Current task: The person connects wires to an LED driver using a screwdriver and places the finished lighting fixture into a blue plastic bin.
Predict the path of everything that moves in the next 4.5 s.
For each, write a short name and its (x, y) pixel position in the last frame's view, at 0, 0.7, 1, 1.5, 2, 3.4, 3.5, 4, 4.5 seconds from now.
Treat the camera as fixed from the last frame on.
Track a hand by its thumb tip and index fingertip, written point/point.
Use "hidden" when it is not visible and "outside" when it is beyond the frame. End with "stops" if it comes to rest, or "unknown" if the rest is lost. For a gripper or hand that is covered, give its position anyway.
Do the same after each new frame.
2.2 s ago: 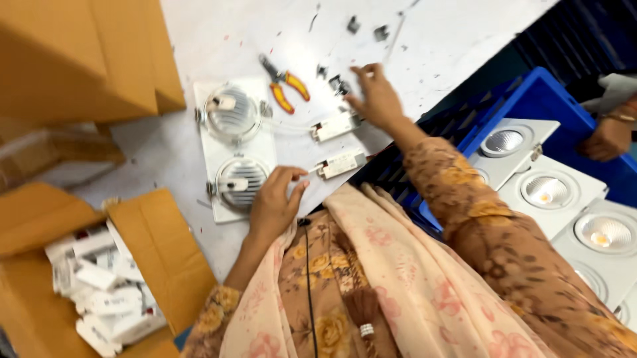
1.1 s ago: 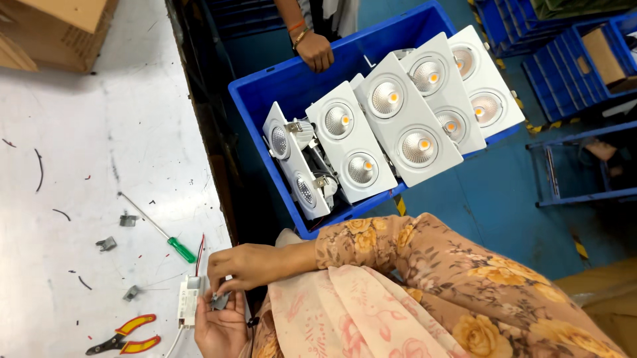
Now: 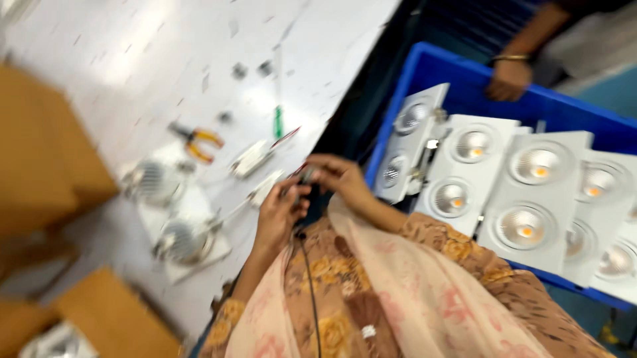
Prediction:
white LED driver box: (267, 189) (267, 189) (265, 203) (254, 215) (249, 220) (304, 197) (303, 198) (300, 194) (292, 191)
small grey terminal cover: (307, 175) (302, 196) (298, 185) (294, 191) (294, 195) hidden hidden hidden hidden
left hand: (292, 188)/(296, 179) (297, 196)/(301, 201) (295, 204)/(286, 195) (286, 210)/(281, 199) (285, 214)/(280, 202) (268, 214)/(249, 195) (268, 212)/(252, 196) (258, 212)/(247, 206) (249, 211)/(239, 200)
right hand: (314, 173)/(309, 161) (306, 201)/(302, 181) (305, 190)/(300, 177) (300, 195)/(293, 186) (299, 199)/(297, 193) (273, 209)/(269, 193) (271, 211)/(265, 197) (260, 211)/(264, 201) (249, 207)/(258, 200)

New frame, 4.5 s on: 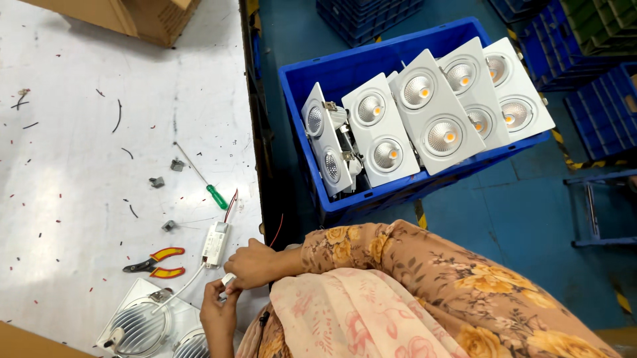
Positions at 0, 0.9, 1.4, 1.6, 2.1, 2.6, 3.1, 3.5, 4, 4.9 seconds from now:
white LED driver box: (231, 279) (222, 282) (232, 272) (232, 272) (232, 264) (236, 262) (241, 247) (248, 241) (262, 249) (271, 240)
left hand: (238, 287)/(226, 283) (231, 289)/(218, 287) (238, 285)/(219, 280) (241, 289)/(222, 283) (245, 280)/(238, 283) (247, 270)/(233, 271) (249, 259)/(235, 264) (257, 257)/(238, 262) (238, 268)/(235, 262) (230, 252)/(228, 247)
right hand: (229, 292)/(237, 276) (223, 295)/(229, 277) (229, 285)/(238, 271) (229, 284)/(234, 272) (230, 279)/(230, 264) (231, 281)/(235, 262) (234, 270)/(232, 254) (243, 266)/(241, 252) (241, 266)/(235, 257) (234, 260)/(218, 250)

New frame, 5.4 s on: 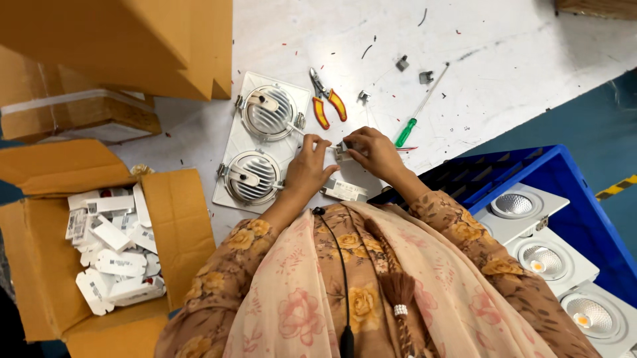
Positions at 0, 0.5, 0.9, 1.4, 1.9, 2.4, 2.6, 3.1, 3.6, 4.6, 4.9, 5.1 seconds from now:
left hand: (337, 168)/(328, 143) (336, 165)/(330, 142) (335, 166)/(331, 145) (333, 158)/(329, 148) (324, 161)/(317, 152) (340, 155)/(333, 142) (338, 156)/(336, 143) (342, 155)/(340, 142) (344, 154)/(341, 144) (341, 156)/(340, 148) (336, 180)/(326, 159) (250, 167)/(248, 160)
right hand: (350, 153)/(346, 141) (347, 152)/(343, 145) (347, 153)/(344, 148) (348, 152)/(347, 146) (344, 159)/(350, 142) (348, 153)/(347, 137) (341, 147)/(344, 142) (340, 146)/(350, 142) (338, 147)/(351, 141) (340, 147)/(345, 142) (347, 141)/(352, 132) (345, 138)/(348, 131)

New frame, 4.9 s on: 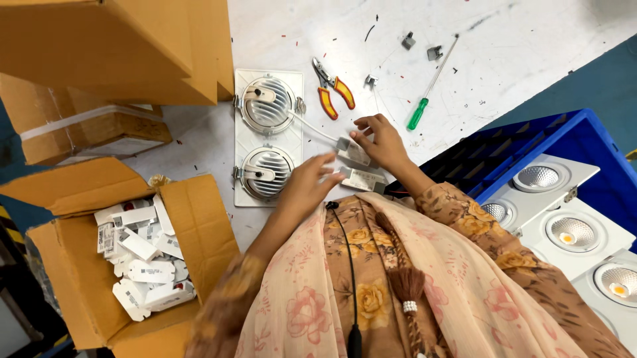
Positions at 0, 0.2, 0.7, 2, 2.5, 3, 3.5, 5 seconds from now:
white twin-spot light fixture: (268, 137) (268, 137) (267, 150) (345, 173) (371, 194) (404, 235) (409, 228) (451, 244)
white LED driver box: (362, 180) (362, 180) (362, 180) (373, 261) (382, 289) (388, 311) (390, 313) (459, 354)
white LED driver box: (354, 152) (360, 153) (359, 148) hidden hidden hidden hidden (466, 302)
left hand: (341, 176)/(331, 154) (255, 167)/(253, 160) (252, 139)/(239, 153) (322, 154)/(318, 150) (337, 176)/(341, 173) (282, 187)/(287, 186) (288, 185)/(293, 184) (351, 207)/(349, 206)
right hand: (352, 134)/(357, 124) (350, 132)/(353, 123) (360, 137)/(358, 131) (392, 244)/(414, 192) (397, 215)/(390, 212) (420, 249)/(419, 253) (422, 247)/(428, 247) outside

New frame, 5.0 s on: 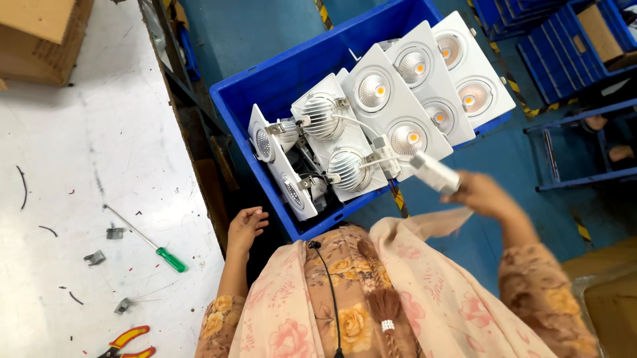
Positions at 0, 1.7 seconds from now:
right hand: (446, 202)/(445, 185) (379, 202)/(374, 191)

